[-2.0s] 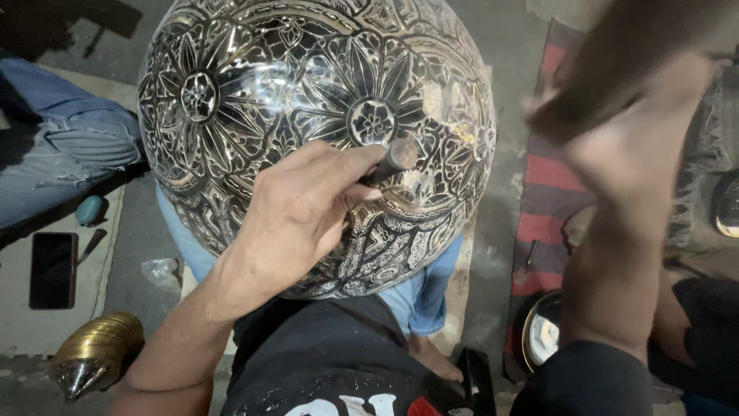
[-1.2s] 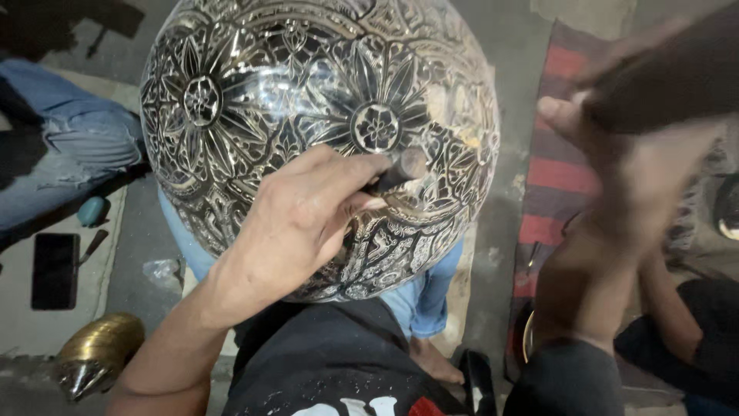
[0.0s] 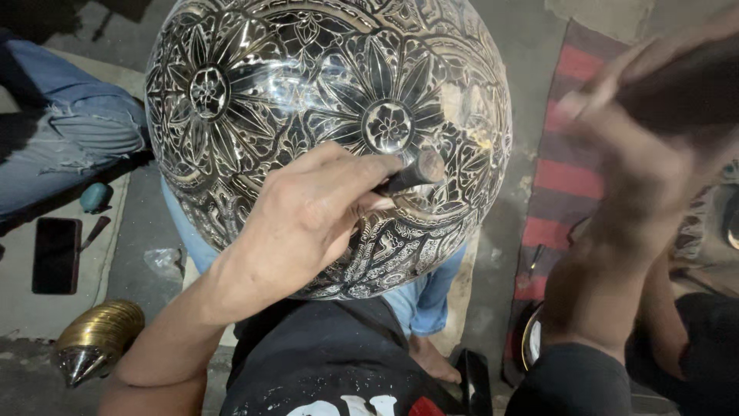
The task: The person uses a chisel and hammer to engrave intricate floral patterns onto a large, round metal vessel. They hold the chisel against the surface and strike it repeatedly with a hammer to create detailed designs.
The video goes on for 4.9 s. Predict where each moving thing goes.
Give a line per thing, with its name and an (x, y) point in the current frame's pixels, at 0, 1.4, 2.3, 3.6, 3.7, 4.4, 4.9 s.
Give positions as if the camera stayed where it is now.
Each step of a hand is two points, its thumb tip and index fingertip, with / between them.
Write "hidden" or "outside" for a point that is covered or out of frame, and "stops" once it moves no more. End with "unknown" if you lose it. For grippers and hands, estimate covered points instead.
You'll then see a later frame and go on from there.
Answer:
dark metal chisel: (412, 174) (415, 162) (403, 185) (406, 187) (405, 188) (409, 189) (402, 191)
wooden stick hammer: (687, 87) (659, 100) (503, 150) (543, 138) (496, 151) (578, 124) (494, 154)
left hand: (381, 202)/(398, 159) (380, 183)/(404, 145) (370, 193)/(395, 165) (374, 207)/(395, 173) (381, 209)/(393, 174) (380, 210)/(400, 175) (381, 203)/(399, 172)
right hand: (581, 126)/(596, 98) (563, 152)/(586, 101) (568, 171)/(573, 124) (532, 152)/(550, 114) (530, 155)/(550, 117) (529, 156)/(547, 112) (527, 159)/(543, 112)

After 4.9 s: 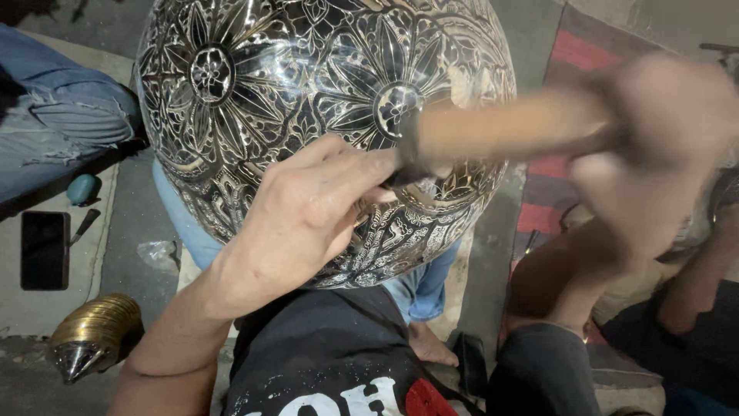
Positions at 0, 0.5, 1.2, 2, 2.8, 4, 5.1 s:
dark metal chisel: (406, 177) (421, 174) (418, 178) (416, 161) (464, 169) (491, 203) (489, 209)
wooden stick hammer: (525, 127) (608, 98) (497, 153) (729, 155) (499, 215) (637, 212) (674, 233)
left hand: (378, 194)/(403, 151) (383, 201)/(402, 155) (386, 203)/(401, 161) (380, 187)/(395, 141) (435, 201)/(469, 152) (421, 205)/(494, 182) (421, 194)/(501, 183)
right hand: (571, 133)/(600, 65) (577, 136)/(612, 59) (526, 197)/(545, 146) (616, 179)/(636, 120) (484, 230)/(519, 212) (589, 188)/(692, 195) (579, 201)/(665, 184)

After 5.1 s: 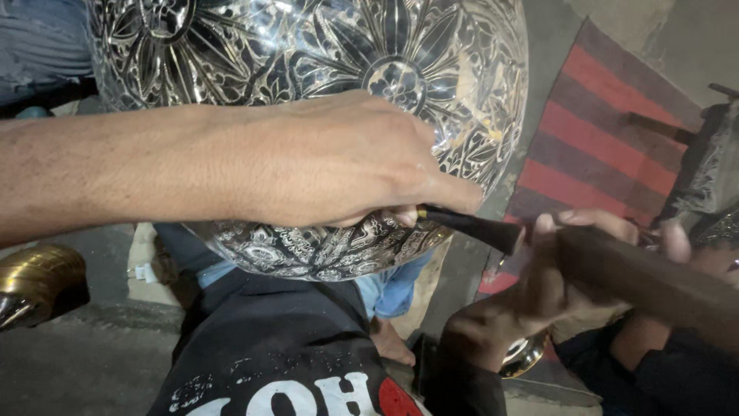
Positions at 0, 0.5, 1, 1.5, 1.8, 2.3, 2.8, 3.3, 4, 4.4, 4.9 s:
dark metal chisel: (469, 226) (469, 229) (468, 232) (470, 235) (471, 238) (472, 243) (465, 246) (463, 244) (321, 133) (340, 157) (347, 145)
wooden stick hammer: (647, 280) (643, 304) (646, 314) (642, 314) (565, 266) (654, 318) (632, 317) (546, 267) (506, 219) (462, 131) (448, 69)
left hand: (402, 199)/(486, 201) (387, 194)/(490, 207) (388, 198)/(481, 207) (394, 197)/(461, 210) (396, 198)/(461, 207) (410, 207)/(471, 221) (408, 204)/(468, 224) (394, 191)/(461, 214) (330, 181)/(350, 138) (351, 179)/(351, 136) (330, 170)/(341, 131)
right hand: (561, 231)/(648, 228) (550, 219)/(635, 231) (539, 229)/(604, 235) (539, 248)/(580, 237) (525, 218)/(546, 194) (544, 247)/(561, 228) (532, 220)/(569, 235) (527, 223)/(565, 227) (484, 219)/(522, 205) (523, 151)/(530, 122) (580, 122)/(570, 86)

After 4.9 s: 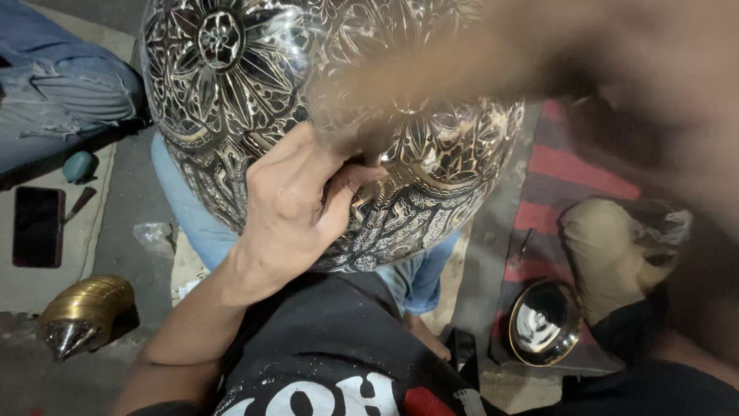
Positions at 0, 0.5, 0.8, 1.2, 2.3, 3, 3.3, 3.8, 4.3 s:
dark metal chisel: (372, 144) (384, 134) (385, 139) (389, 146) (407, 176) (389, 161) (391, 152) (383, 153) (432, 186)
wooden stick hammer: (450, 69) (668, 20) (508, 70) (511, 84) (679, 134) (662, 31) (498, 65) (492, 80) (666, 133)
left hand: (359, 169)/(368, 132) (368, 165)/(376, 116) (362, 163)/(380, 117) (367, 171)/(376, 130) (378, 190)/(398, 156) (374, 181)/(377, 139) (375, 171)/(375, 134) (378, 184)/(390, 134) (370, 182)/(426, 169)
right hand: (573, 97)/(559, 68) (611, 95)/(600, 89) (600, 82)/(597, 62) (591, 76)/(596, 44) (533, 119)/(575, 95) (567, 97)/(574, 63) (572, 80)/(586, 28) (558, 108)/(567, 78) (564, 113)/(608, 99)

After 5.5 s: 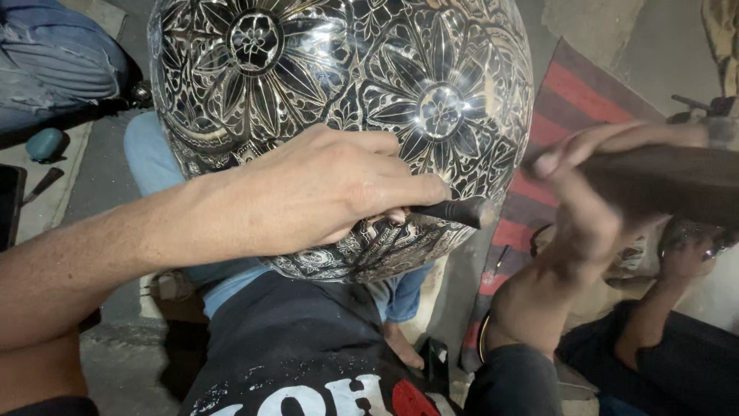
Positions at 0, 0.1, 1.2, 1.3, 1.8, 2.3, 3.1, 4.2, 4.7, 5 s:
dark metal chisel: (453, 211) (450, 212) (456, 222) (456, 222) (456, 221) (455, 212) (454, 208) (374, 185) (391, 161) (391, 164)
wooden stick hammer: (658, 179) (554, 193) (667, 224) (613, 223) (669, 226) (561, 173) (698, 215) (482, 149) (499, 107) (658, 111)
left hand: (369, 204)/(442, 187) (373, 202)/(442, 189) (369, 207)/(441, 195) (372, 209)/(445, 191) (372, 199)/(447, 186) (369, 196)/(447, 184) (373, 198)/(449, 178) (364, 196)/(376, 168) (365, 181)/(378, 151) (365, 183)/(400, 150)
right hand: (550, 157)/(602, 134) (557, 156)/(613, 134) (559, 177)/(598, 162) (567, 180)/(607, 165) (573, 172)/(610, 169) (554, 171)/(591, 159) (589, 189)/(601, 162) (534, 193)/(533, 137) (585, 128)/(589, 98) (597, 130)/(610, 100)

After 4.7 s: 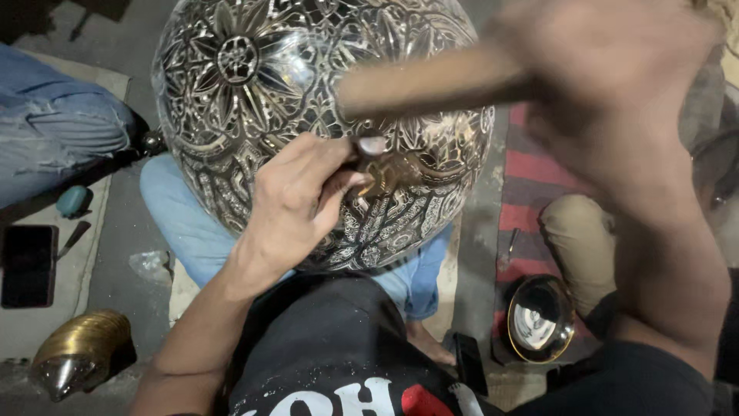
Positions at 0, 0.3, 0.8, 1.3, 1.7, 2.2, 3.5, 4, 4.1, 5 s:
dark metal chisel: (367, 150) (367, 150) (373, 160) (383, 167) (385, 172) (387, 187) (408, 190) (406, 198) (406, 200) (343, 150)
wooden stick hammer: (445, 83) (575, 59) (486, 85) (673, 52) (527, 94) (565, 156) (505, 162) (608, 194) (539, 196) (525, 103)
left hand: (350, 173)/(354, 142) (349, 173)/(369, 135) (340, 180)/(364, 142) (351, 187)/(370, 149) (348, 195)/(372, 156) (346, 200)/(377, 170) (336, 203)/(392, 172) (337, 197)/(396, 175) (333, 197)/(394, 177) (349, 164)/(351, 156)
right hand: (521, 87)/(510, 58) (535, 87)/(532, 58) (469, 90)/(508, 35) (552, 72)/(577, 45) (518, 100)/(538, 77) (539, 126)/(535, 95) (505, 142)/(548, 122) (493, 143)/(533, 129) (486, 151)/(512, 140) (528, 146)/(537, 117)

